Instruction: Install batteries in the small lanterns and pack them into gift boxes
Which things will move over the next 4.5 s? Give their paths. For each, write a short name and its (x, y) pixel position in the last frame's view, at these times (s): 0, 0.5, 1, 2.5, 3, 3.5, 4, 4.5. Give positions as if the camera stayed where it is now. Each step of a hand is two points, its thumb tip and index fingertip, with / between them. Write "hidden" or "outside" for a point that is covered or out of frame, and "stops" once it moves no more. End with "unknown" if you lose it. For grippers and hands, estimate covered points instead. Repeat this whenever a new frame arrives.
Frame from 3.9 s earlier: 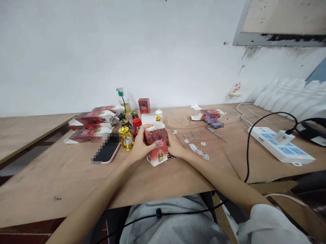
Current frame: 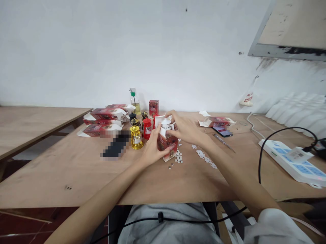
left hand: (171, 147)/(162, 123) (170, 148)/(165, 124) (169, 148)/(164, 125) (171, 148)/(162, 125) (171, 149)/(159, 129) (171, 148)/(157, 121) (171, 148)/(156, 121) (170, 147)/(160, 121)
right hand: (170, 130)/(165, 120) (171, 130)/(168, 126) (167, 128)/(167, 121) (164, 121)/(163, 122) (165, 133)/(164, 131) (170, 133)/(168, 130) (168, 131)/(166, 122) (167, 129)/(162, 122)

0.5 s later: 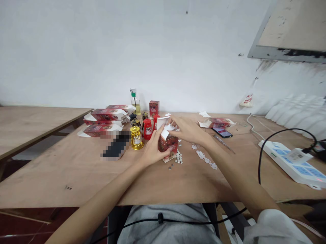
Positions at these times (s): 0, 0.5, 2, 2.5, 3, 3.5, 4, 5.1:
left hand: (170, 149)/(165, 125) (169, 149)/(164, 126) (171, 149)/(162, 125) (171, 149)/(159, 129) (171, 149)/(158, 122) (171, 148)/(156, 122) (170, 148)/(160, 121) (171, 147)/(157, 127)
right hand: (171, 131)/(168, 127) (167, 129)/(167, 122) (164, 121)/(163, 123) (166, 134)/(164, 132) (170, 134)/(168, 131) (168, 131)/(166, 123) (167, 130)/(162, 122) (162, 132)/(162, 130)

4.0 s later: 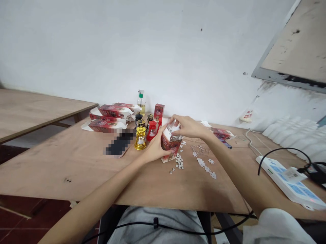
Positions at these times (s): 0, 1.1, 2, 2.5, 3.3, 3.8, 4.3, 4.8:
right hand: (174, 133)/(169, 126) (168, 135)/(168, 133) (173, 127)/(175, 131) (174, 128)/(177, 133) (177, 131)/(176, 128) (175, 123)/(171, 120) (162, 131)/(165, 128) (180, 121)/(179, 117)

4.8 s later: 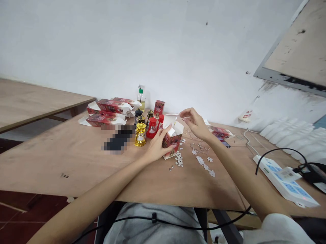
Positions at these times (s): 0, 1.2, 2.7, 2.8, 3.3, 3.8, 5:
red gift box: (172, 140) (185, 96) (168, 110) stops
gold lantern: hidden (170, 129) (171, 131) (171, 129) (186, 137) (181, 140) (162, 138)
left hand: (174, 146)/(171, 125) (175, 157)/(166, 134) (170, 168)/(166, 161) (171, 166)/(167, 161) (165, 160)/(166, 162) (162, 158)/(165, 161) (167, 144)/(164, 135)
right hand: (182, 119)/(181, 115) (188, 101)/(197, 79) (171, 127)/(167, 128) (173, 127)/(170, 128) (190, 140)/(180, 140) (182, 146)/(181, 142) (170, 150)/(173, 142)

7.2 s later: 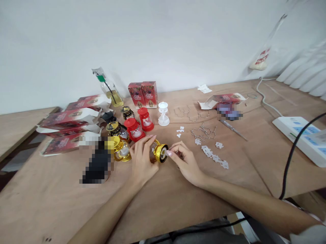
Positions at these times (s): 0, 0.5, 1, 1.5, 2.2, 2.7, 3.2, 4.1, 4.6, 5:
gold lantern: (156, 151) (159, 151) (161, 151) (160, 151) (156, 149) (156, 150) (162, 157) (157, 151) stops
left hand: (154, 155)/(156, 138) (159, 155)/(157, 137) (161, 156)/(158, 138) (161, 155)/(156, 138) (160, 153)/(151, 137) (163, 153)/(158, 140) (168, 162)/(167, 146) (162, 153)/(160, 141) (163, 154)/(161, 142) (164, 155)/(162, 143)
right hand: (168, 151)/(169, 157) (169, 148)/(170, 155) (171, 148)/(171, 155) (171, 148)/(169, 154) (172, 146)/(172, 149) (171, 156)/(174, 154) (175, 156)/(171, 156) (171, 156)/(175, 150) (176, 151)/(179, 149) (177, 149)/(179, 150)

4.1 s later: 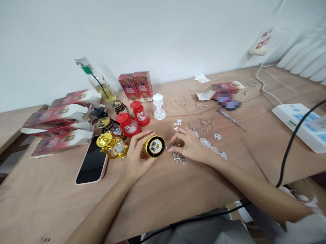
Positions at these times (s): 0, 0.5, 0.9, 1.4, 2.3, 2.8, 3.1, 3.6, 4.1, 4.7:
gold lantern: (153, 146) (153, 147) (154, 147) (155, 148) (155, 148) (158, 152) (161, 156) stops
silver button battery: hidden hidden hidden (176, 144) (173, 128) (166, 150) (165, 158) (164, 158) hidden hidden
left hand: (159, 148)/(155, 136) (159, 149)/(157, 137) (160, 150)/(157, 138) (161, 150)/(158, 137) (161, 151)/(158, 138) (164, 155)/(163, 140) (168, 161)/(168, 145) stops
right hand: (168, 150)/(172, 144) (173, 145)/(176, 143) (174, 143)/(176, 144) (177, 143)/(178, 144) (176, 131)/(174, 129) (169, 153)/(166, 154) (168, 157)/(167, 160) (170, 156)/(165, 163) (164, 159)/(166, 147) (164, 158)/(165, 149)

